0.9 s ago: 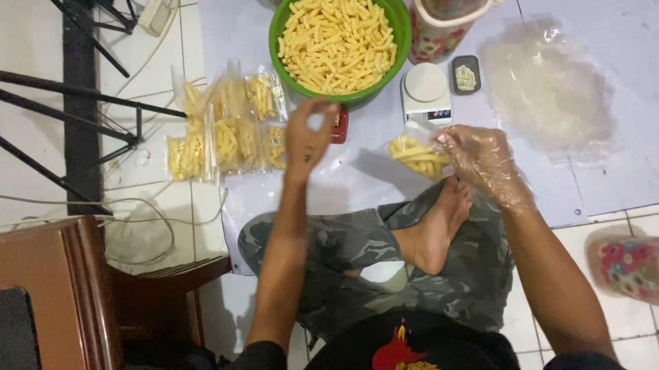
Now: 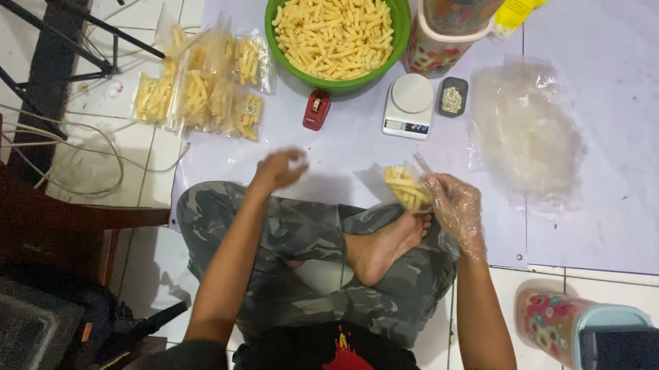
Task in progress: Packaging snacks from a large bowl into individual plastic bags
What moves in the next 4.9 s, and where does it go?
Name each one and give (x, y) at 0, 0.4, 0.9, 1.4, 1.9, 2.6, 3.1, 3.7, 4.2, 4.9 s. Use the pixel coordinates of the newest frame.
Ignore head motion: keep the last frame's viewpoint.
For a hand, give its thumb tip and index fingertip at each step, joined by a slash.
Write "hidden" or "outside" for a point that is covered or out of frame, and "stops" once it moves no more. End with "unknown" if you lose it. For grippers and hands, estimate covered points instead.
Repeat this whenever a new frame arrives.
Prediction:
clear bag of yellow snack sticks: (408, 187) (407, 188) (394, 182) (388, 186) (386, 188) (381, 189) (380, 191) (378, 192) (379, 191) (385, 171)
left hand: (307, 166)/(300, 159) (316, 109)/(311, 114) (318, 114)/(319, 120) (317, 123)/(321, 128) (316, 122)/(319, 128) (320, 125)/(321, 128) (319, 126)/(319, 131) stops
right hand: (430, 178)/(425, 181) (428, 180)/(424, 182) (416, 174)/(412, 177) (409, 176)/(406, 179) (407, 178)/(403, 181) (402, 180)/(398, 185) (400, 182)/(396, 184) (399, 183)/(395, 187) (398, 182)/(395, 185) (405, 161)/(403, 160)

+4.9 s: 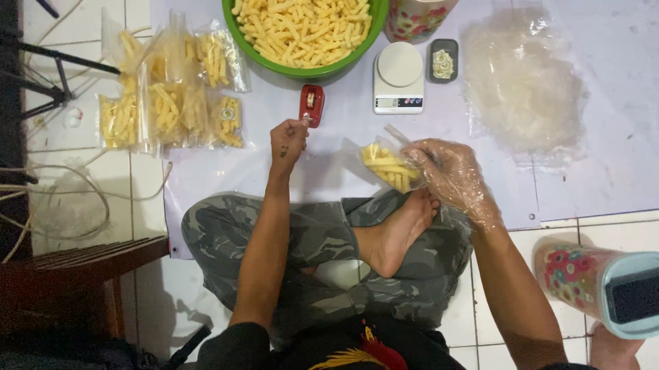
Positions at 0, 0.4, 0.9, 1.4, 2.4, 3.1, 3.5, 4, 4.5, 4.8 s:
clear bag of yellow snack sticks: (390, 164) (389, 185) (386, 193) (389, 197) (390, 201) (382, 203) (297, 150) (241, 115) stops
left hand: (306, 124)/(308, 130) (383, 169)/(382, 168) (380, 166)/(380, 167) (388, 180)/(387, 178) (392, 189)/(380, 182) (378, 192)/(375, 192) (283, 153)/(281, 158) (228, 123)/(229, 125) (270, 143)/(244, 123) (303, 140)/(306, 130)
right hand: (411, 151)/(407, 149) (402, 169)/(399, 166) (408, 180)/(402, 171) (410, 185)/(403, 172) (403, 194)/(398, 182) (397, 206)/(389, 192) (402, 180)/(402, 161) (398, 184)/(396, 169) (468, 133)/(467, 127) (494, 113)/(513, 92)

